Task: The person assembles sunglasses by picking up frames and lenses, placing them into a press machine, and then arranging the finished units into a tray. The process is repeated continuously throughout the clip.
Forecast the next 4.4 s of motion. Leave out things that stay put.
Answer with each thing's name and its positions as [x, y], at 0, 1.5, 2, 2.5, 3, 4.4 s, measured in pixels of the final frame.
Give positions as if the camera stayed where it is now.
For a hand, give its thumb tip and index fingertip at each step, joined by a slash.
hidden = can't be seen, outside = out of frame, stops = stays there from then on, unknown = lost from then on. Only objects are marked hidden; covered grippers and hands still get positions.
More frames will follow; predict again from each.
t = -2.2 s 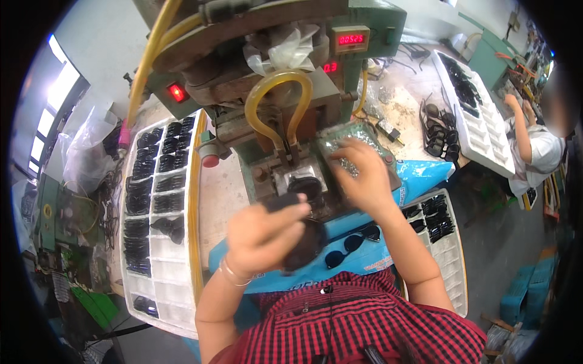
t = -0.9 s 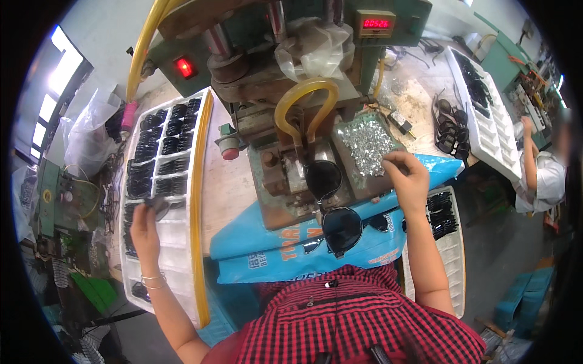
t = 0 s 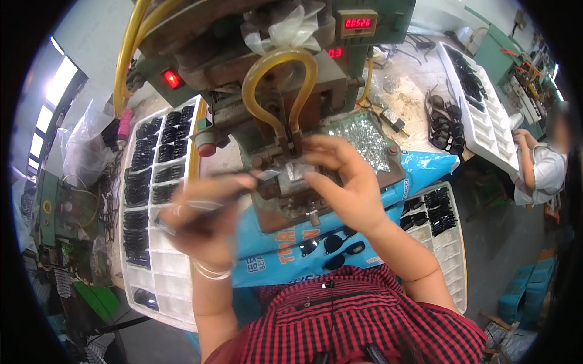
dark sunglasses front: [214, 209] [322, 206] [322, 206] [322, 206] [322, 206] hidden
left hand: [235, 197]/[222, 190] [175, 214]/[174, 214] [172, 223]/[171, 214] [177, 216]/[175, 213] [199, 214]/[191, 214] [152, 297]/[154, 293]
right hand: [312, 173]/[312, 144] [359, 157]/[357, 149] [316, 153]/[326, 122] [306, 158]/[316, 126] [308, 162]/[323, 127] [172, 212]/[174, 206]

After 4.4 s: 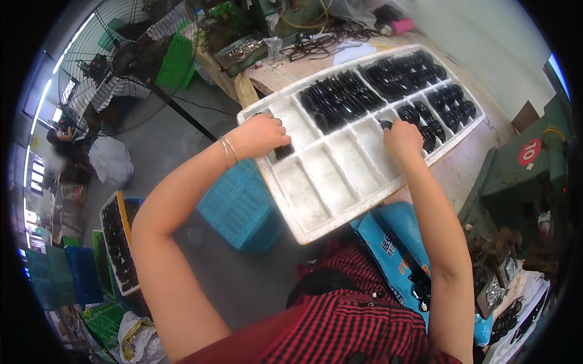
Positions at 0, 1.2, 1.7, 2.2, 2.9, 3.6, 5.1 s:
dark sunglasses front: [387, 126] [402, 111] [459, 279] [487, 290] [490, 293] [474, 284] [451, 295]
small stack of dark sunglasses fronts: [279, 146] [383, 155] [393, 159] stops
left hand: [270, 142]/[278, 143] [377, 127]/[386, 114] [452, 289]/[465, 293] [483, 295]/[492, 301] [482, 295]/[492, 301] [462, 265]/[457, 268] [465, 314]/[472, 309]
right hand: [391, 133]/[393, 130] [409, 118]/[412, 119] [475, 265]/[464, 269] [489, 287]/[494, 289] [492, 282]/[498, 281] [499, 290]/[502, 287] [457, 332]/[461, 325]

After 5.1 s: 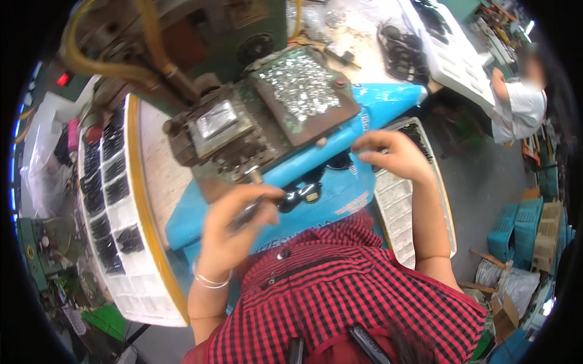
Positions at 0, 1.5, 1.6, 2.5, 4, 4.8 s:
bunch of dark sunglasses: [341, 160] [395, 187] [397, 188] [392, 175] stops
bunch of dark sunglasses: [299, 194] [299, 194] [299, 194] [299, 194] [288, 197] [393, 174]
left hand: [270, 211]/[274, 189] [392, 186]/[389, 183] [390, 185]/[389, 184] [386, 187]/[384, 178] [271, 211]/[266, 202] [373, 194]/[379, 169]
right hand: [364, 159]/[358, 148] [388, 191]/[387, 184] [392, 192]/[392, 185] [395, 173]/[394, 170] [304, 192]/[303, 188] [378, 187]/[381, 175]

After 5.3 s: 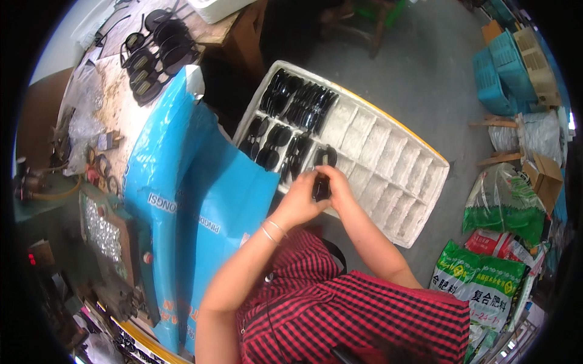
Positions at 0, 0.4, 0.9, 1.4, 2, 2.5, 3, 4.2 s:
bunch of dark sunglasses: [322, 173] [340, 124] [340, 113] [337, 110] [354, 123] hidden hidden hidden
dark sunglasses front: hidden hidden hidden hidden hidden hidden [155, 360] [117, 332]
left hand: [324, 202]/[314, 169] [323, 173]/[311, 150] [270, 214]/[256, 192] [247, 234]/[228, 211] [244, 232]/[225, 209] [226, 258]/[206, 237] [152, 360]/[150, 358] [132, 340]/[124, 339]
right hand: [318, 165]/[314, 167] [336, 121]/[340, 119] [334, 112]/[344, 114] [334, 111]/[352, 107] [356, 114]/[362, 118] [341, 105]/[355, 104] [216, 182]/[205, 176] [100, 207]/[98, 201]

